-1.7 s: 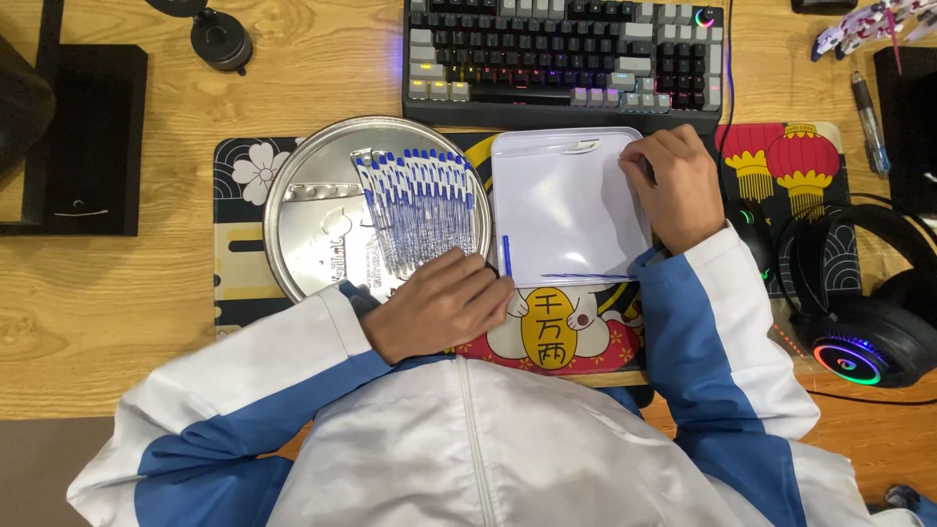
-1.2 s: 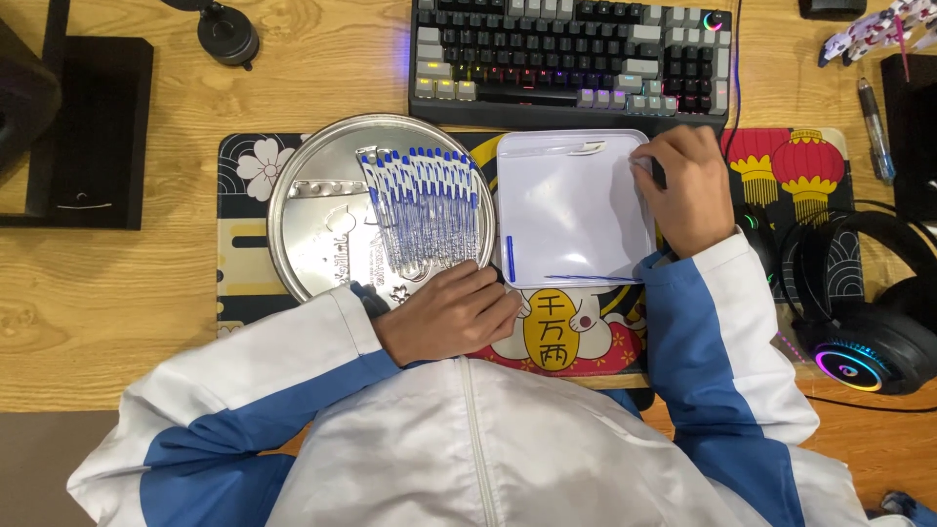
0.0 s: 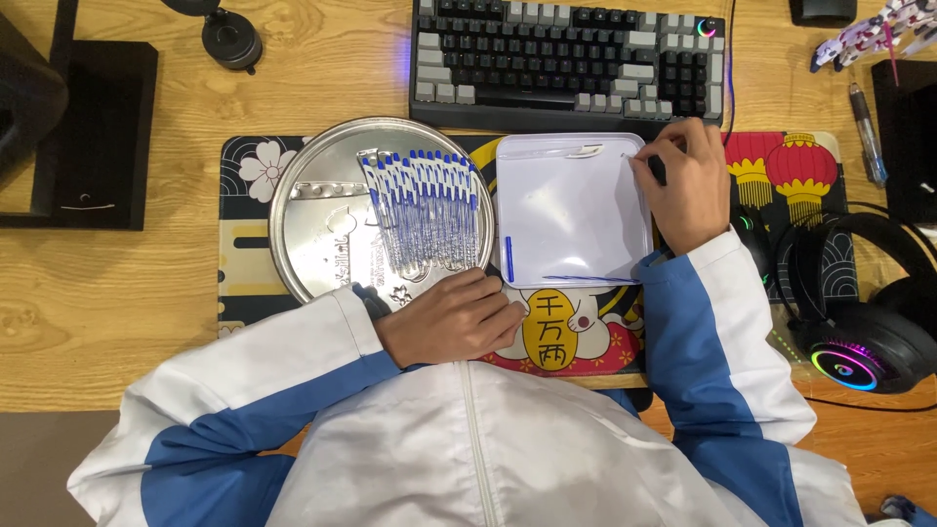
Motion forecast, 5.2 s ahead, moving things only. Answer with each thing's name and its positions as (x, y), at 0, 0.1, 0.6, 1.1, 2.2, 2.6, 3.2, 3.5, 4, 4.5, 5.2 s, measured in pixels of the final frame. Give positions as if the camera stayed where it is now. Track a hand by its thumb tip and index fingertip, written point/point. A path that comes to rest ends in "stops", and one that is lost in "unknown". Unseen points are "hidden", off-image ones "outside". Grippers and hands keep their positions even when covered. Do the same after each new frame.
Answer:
small metal spring: (632, 157) (629, 155) (632, 150) (629, 153) (632, 149) (630, 151) (632, 149) (633, 151) (624, 152) (615, 158) (601, 165)
right hand: (641, 162)/(645, 159) (641, 161)/(646, 158) (633, 152)/(650, 152) (630, 156)/(643, 147) (631, 148)/(642, 147) (632, 149)/(641, 151) (635, 151)/(641, 149) (639, 153)/(643, 149) (634, 160)/(629, 154) (638, 162)/(637, 153) (610, 176)/(604, 161)

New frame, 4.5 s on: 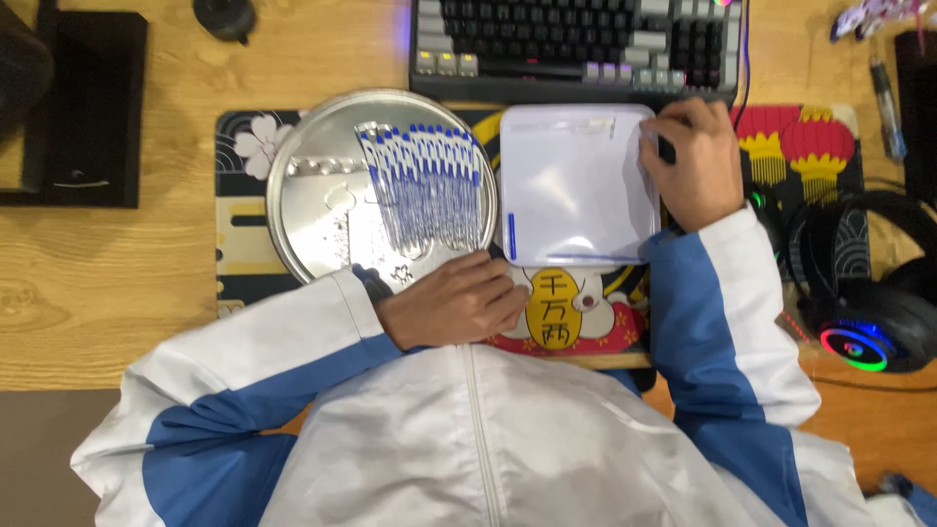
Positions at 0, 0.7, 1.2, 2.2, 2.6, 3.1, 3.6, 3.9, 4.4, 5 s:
clear pen barrel with white clip: (376, 180) (376, 180) (376, 180) (376, 180) (376, 180) (376, 180) (376, 180) (373, 182) (367, 186) (360, 191)
small metal spring: (625, 131) (611, 139) (624, 137) (633, 129) (634, 128) (645, 132) stops
left hand: (523, 300)/(508, 303) (528, 295)/(516, 291) (525, 295)/(513, 290) (526, 297)/(512, 296) (527, 297)/(513, 295) (527, 301)/(517, 298) (482, 261)/(484, 260) (400, 183)/(396, 186) (388, 185)/(380, 178) (359, 176)/(349, 138)
right hand: (648, 136)/(648, 127) (620, 150)/(613, 135) (621, 148)/(627, 130) (633, 127)/(645, 124) (634, 129)/(644, 125) (667, 121)/(673, 109) (656, 137)/(660, 126) (624, 150)/(620, 148) (549, 197)/(543, 196) (548, 199)/(542, 198)

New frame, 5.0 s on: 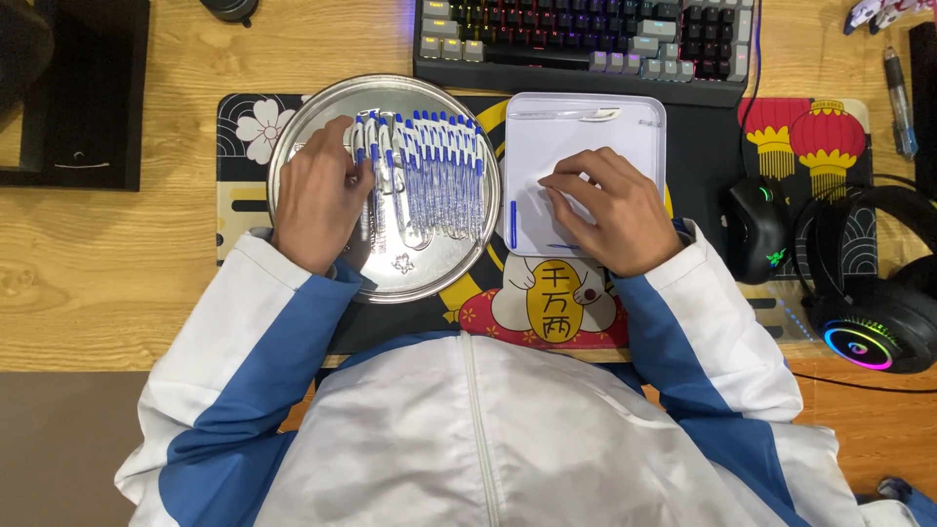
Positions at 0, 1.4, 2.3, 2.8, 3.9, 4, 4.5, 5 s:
clear pen barrel with white clip: (362, 179) (454, 215) (462, 217) (471, 223) (460, 223) stops
blue pen plunger: (360, 123) (500, 190) (494, 184) (515, 196) (599, 153) (581, 177) (523, 224) (526, 222)
left hand: (361, 163)/(350, 124) (464, 223)/(480, 203) (456, 224)/(475, 197) (460, 233)/(484, 205) (442, 226)/(473, 203) stops
right hand: (551, 189)/(545, 188) (472, 267)/(456, 263) (463, 271)/(463, 271) (519, 218)/(518, 256) (623, 152)/(626, 178) (597, 177)/(609, 186) (536, 237)/(554, 240) (534, 239)/(534, 204)

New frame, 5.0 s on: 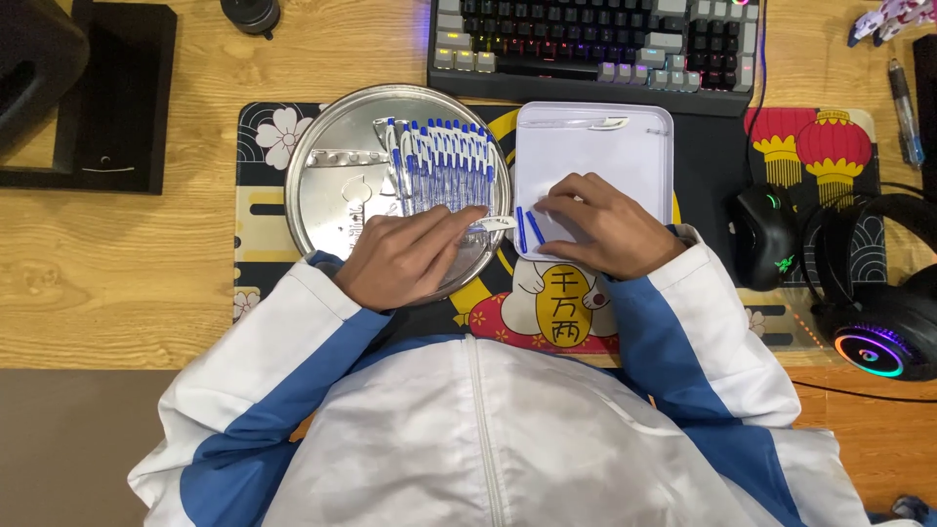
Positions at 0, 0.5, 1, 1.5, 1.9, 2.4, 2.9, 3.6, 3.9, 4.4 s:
clear pen barrel with white clip: (470, 227) (469, 229) (470, 231) (470, 231) (470, 231) (474, 227) (476, 228) (479, 235) (478, 236) (459, 205)
left hand: (458, 230)/(484, 212) (460, 231)/(483, 215) (459, 233)/(481, 218) (460, 233)/(480, 218) (461, 234)/(480, 220) (468, 231)/(484, 217) (466, 237)/(483, 225) (478, 249)/(492, 245) (477, 249)/(491, 245) (448, 210)/(452, 191)
right hand: (544, 244)/(543, 210) (545, 244)/(546, 217) (537, 252)/(535, 212) (532, 252)/(531, 214) (533, 249)/(529, 213) (532, 244)/(515, 214) (528, 240)/(518, 218) (528, 244)/(520, 231) (535, 240)/(525, 232) (656, 177)/(646, 172)

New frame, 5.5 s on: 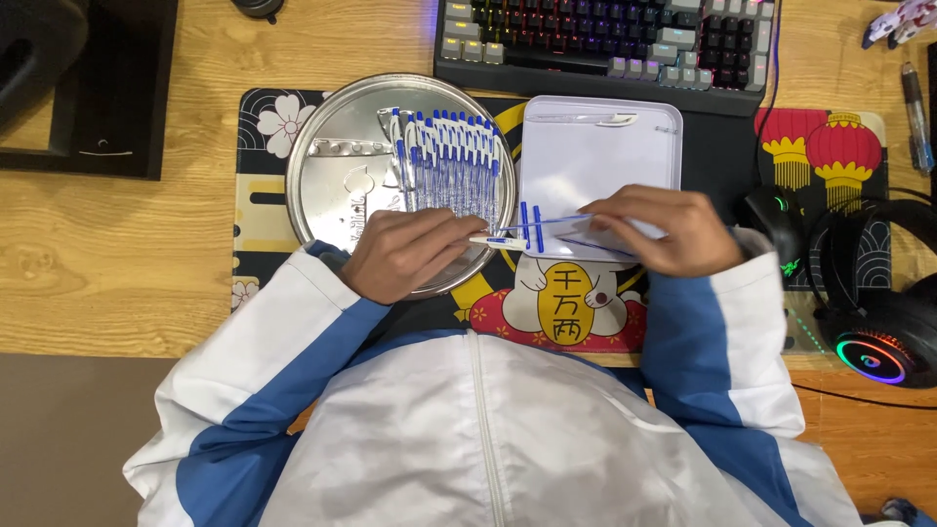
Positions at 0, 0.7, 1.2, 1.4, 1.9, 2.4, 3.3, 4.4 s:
clear pen barrel with white clip: (480, 240) (480, 236) (480, 240) (481, 241) (482, 242) (490, 253) (503, 278) (503, 278)
blue ink refill: (548, 222) (605, 231) (591, 252) (588, 255) (590, 253) (594, 253) (604, 254) (604, 254)
small metal spring: hidden hidden hidden hidden hidden hidden (574, 193) (667, 122)
left hand: (470, 240)/(488, 225) (467, 232)/(485, 221) (467, 235)/(484, 221) (467, 236)/(484, 222) (471, 241)/(478, 236) (482, 252)/(474, 254) (499, 286)/(495, 276) (498, 284)/(475, 274)
right hand: (600, 222)/(583, 214) (603, 234)/(602, 224) (603, 256)/(598, 245) (602, 258)/(598, 248) (602, 258)/(600, 245) (542, 262)/(533, 241) (577, 210)/(577, 198) (663, 134)/(681, 128)

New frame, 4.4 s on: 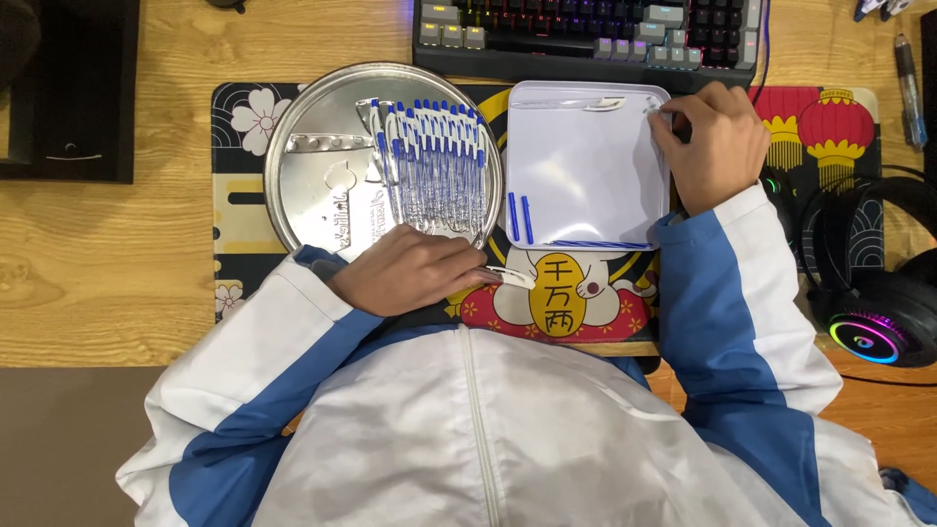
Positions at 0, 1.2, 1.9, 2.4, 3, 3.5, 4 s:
clear pen barrel with white clip: (490, 271) (490, 271) (484, 249) (487, 247) (560, 155) (567, 148) (563, 124)
left hand: (485, 277)/(461, 267) (481, 275)/(463, 267) (485, 262)/(488, 242) (485, 259)/(496, 231) (456, 230)/(483, 213) (458, 230)/(483, 217) (457, 231)/(480, 222)
right hand: (651, 115)/(669, 108) (655, 104)/(667, 103) (578, 192)/(573, 173) (509, 262)/(492, 255) (596, 159)/(592, 152) (593, 150)/(600, 141) (588, 130)/(588, 117)

